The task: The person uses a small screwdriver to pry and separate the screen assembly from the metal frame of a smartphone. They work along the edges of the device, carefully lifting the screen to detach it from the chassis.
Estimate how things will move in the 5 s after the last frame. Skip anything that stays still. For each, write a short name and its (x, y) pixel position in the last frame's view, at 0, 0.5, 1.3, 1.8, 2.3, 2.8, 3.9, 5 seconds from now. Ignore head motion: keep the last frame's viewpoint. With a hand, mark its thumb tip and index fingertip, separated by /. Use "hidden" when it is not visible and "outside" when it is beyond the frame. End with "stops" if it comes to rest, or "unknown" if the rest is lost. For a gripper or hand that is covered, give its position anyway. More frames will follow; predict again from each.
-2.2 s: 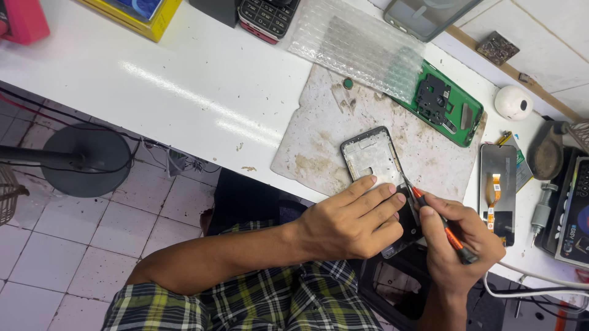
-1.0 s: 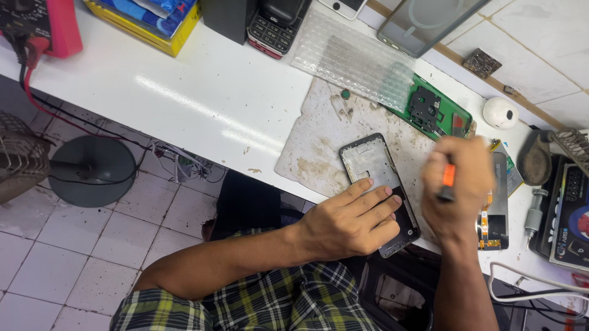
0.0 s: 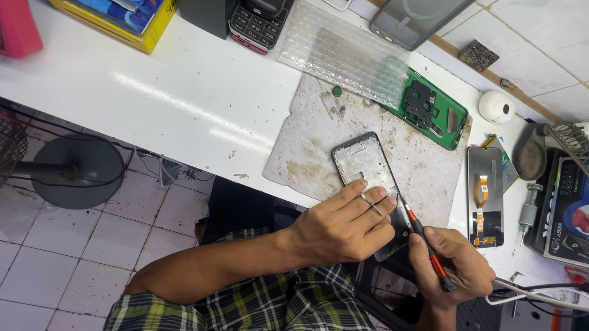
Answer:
orange and black screwdriver: (426, 245) (428, 248) (429, 249) (419, 215) (427, 230) (419, 213) (410, 198) (434, 218)
right hand: (419, 230)/(430, 231) (423, 231)/(431, 232) (425, 234)/(433, 236) (410, 211)/(421, 216) (407, 203)/(422, 212) (415, 193)/(424, 211) (400, 182)/(417, 201) (426, 209)/(437, 199)

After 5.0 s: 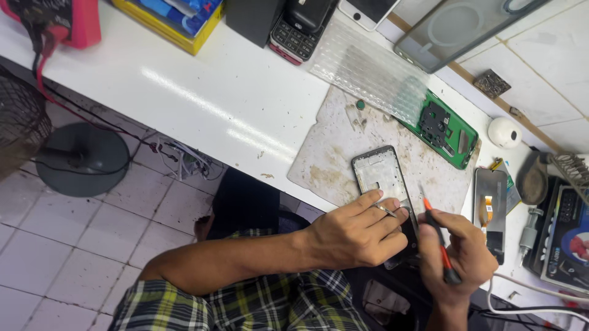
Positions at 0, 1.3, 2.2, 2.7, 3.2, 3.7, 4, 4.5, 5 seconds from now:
orange and black screwdriver: (437, 234) (430, 242) (424, 232) (428, 226) (437, 220) (436, 224) (432, 215) (429, 211) (439, 239)
left hand: (401, 230)/(382, 230) (405, 234)/(382, 234) (403, 231)/(389, 228) (404, 229)/(385, 232) (409, 226)/(393, 226) (407, 234)/(390, 232) (405, 234)/(387, 233) (406, 232)/(386, 233) (409, 231)/(390, 230)
right hand: (430, 225)/(441, 216) (420, 230)/(433, 225) (419, 224)/(428, 229) (423, 218)/(431, 217) (426, 196)/(431, 198) (424, 196)/(434, 195) (421, 192)/(430, 195) (427, 206)/(434, 209) (431, 221)/(439, 224)

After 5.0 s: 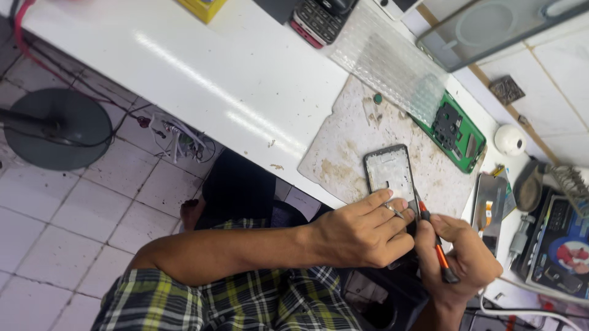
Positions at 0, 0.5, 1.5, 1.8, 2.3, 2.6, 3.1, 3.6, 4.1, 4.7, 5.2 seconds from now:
orange and black screwdriver: (433, 239) (442, 233) (437, 208) (453, 205) (464, 177) (469, 182) (461, 187) (438, 181) (414, 171) (421, 152) (432, 257)
small thin metal blade: (395, 211) (394, 210) (394, 210) (394, 209) (393, 208) (393, 206) (391, 209) (384, 209) (381, 210) (385, 211) (390, 209)
left hand: (409, 232)/(390, 229) (409, 232)/(392, 229) (409, 234)/(391, 231) (409, 230)/(392, 227) (406, 229)/(391, 226) (406, 229)/(389, 227) (407, 232)/(388, 229) (398, 233)/(383, 228) (396, 235)/(379, 233) (396, 231)/(382, 229) (375, 249)/(391, 238)
right hand: (427, 221)/(435, 225) (428, 200)/(434, 203) (432, 198)/(436, 204) (441, 190)/(445, 196) (445, 173)/(451, 180) (434, 171)/(444, 182) (431, 179)/(449, 173) (401, 167)/(442, 157) (398, 172)/(422, 168) (399, 160)/(426, 139) (377, 264)/(425, 252)

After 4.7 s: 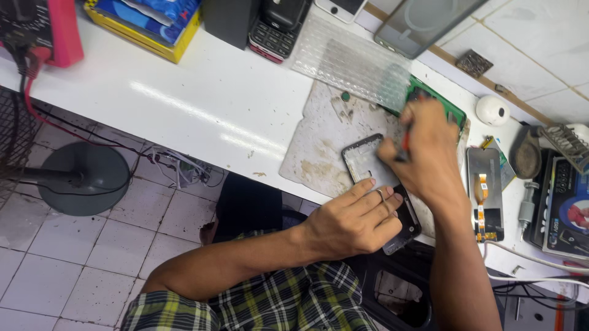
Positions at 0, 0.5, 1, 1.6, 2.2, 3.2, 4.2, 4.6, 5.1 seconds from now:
orange and black screwdriver: (407, 136) (440, 238) (456, 265) (437, 248) (422, 234) (445, 225) (410, 255) (404, 266) (398, 269)
smartphone metal frame: (382, 194) (380, 195) (388, 217) (420, 254) (362, 196) (367, 196) (353, 239) (352, 254) (353, 256)
small thin metal blade: (383, 199) (386, 196) (392, 179) (399, 155) stops
left hand: (396, 216)/(382, 217) (379, 238)/(391, 224) (340, 228)/(342, 195) (378, 265)/(382, 221) (352, 210)/(370, 187) (372, 227)/(392, 208) (358, 236)/(370, 223) (363, 236)/(372, 224) (370, 234)/(368, 224)
right hand: (388, 147)/(408, 122) (387, 254)/(432, 234) (388, 247)/(448, 252) (401, 259)/(453, 256) (444, 229)/(439, 220) (448, 226)/(441, 213) (394, 226)/(403, 229) (389, 236)/(398, 242) (384, 235)/(395, 243)

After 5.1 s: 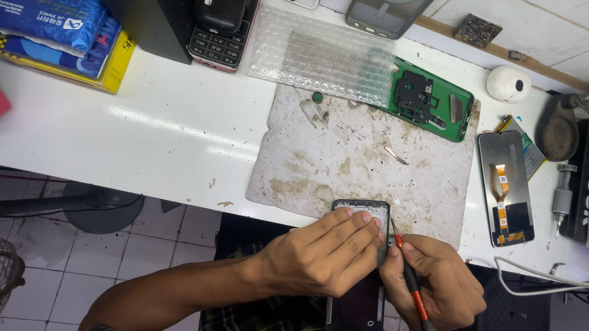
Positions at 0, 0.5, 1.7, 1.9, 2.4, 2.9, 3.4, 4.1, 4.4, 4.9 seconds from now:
orange and black screwdriver: (411, 279) (403, 280) (431, 245) (432, 245) (435, 238) (418, 232) (423, 235) (412, 259) (415, 258) (427, 246)
smartphone metal frame: (357, 269) (358, 268) (360, 260) (358, 260) (358, 259) (358, 258) stops
right hand: (394, 239)/(406, 248) (389, 236)/(399, 248) (401, 221)/(414, 225) (398, 217)/(411, 221) (400, 217)/(413, 220) (378, 212)/(391, 211) (388, 213)/(403, 214) (392, 224)/(407, 244) (392, 218)/(406, 233) (398, 210)/(413, 222)

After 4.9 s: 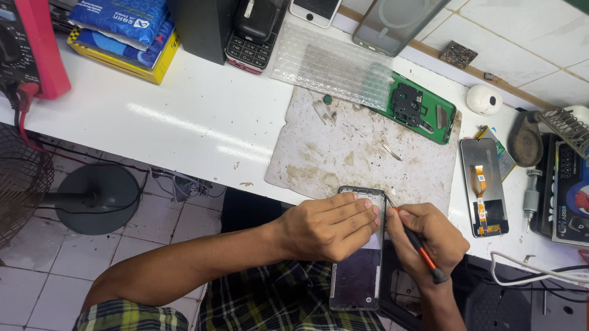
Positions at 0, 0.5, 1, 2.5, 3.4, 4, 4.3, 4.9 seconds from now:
orange and black screwdriver: (415, 240) (427, 230) (451, 228) (411, 250) (406, 226) (399, 218) (401, 215) (400, 205)
right hand: (389, 208)/(402, 218) (389, 206)/(404, 211) (417, 201)/(430, 205) (389, 216)/(401, 218) (381, 211)/(390, 206) (371, 207)/(376, 201) (370, 205)/(376, 198) (368, 204)/(369, 197)

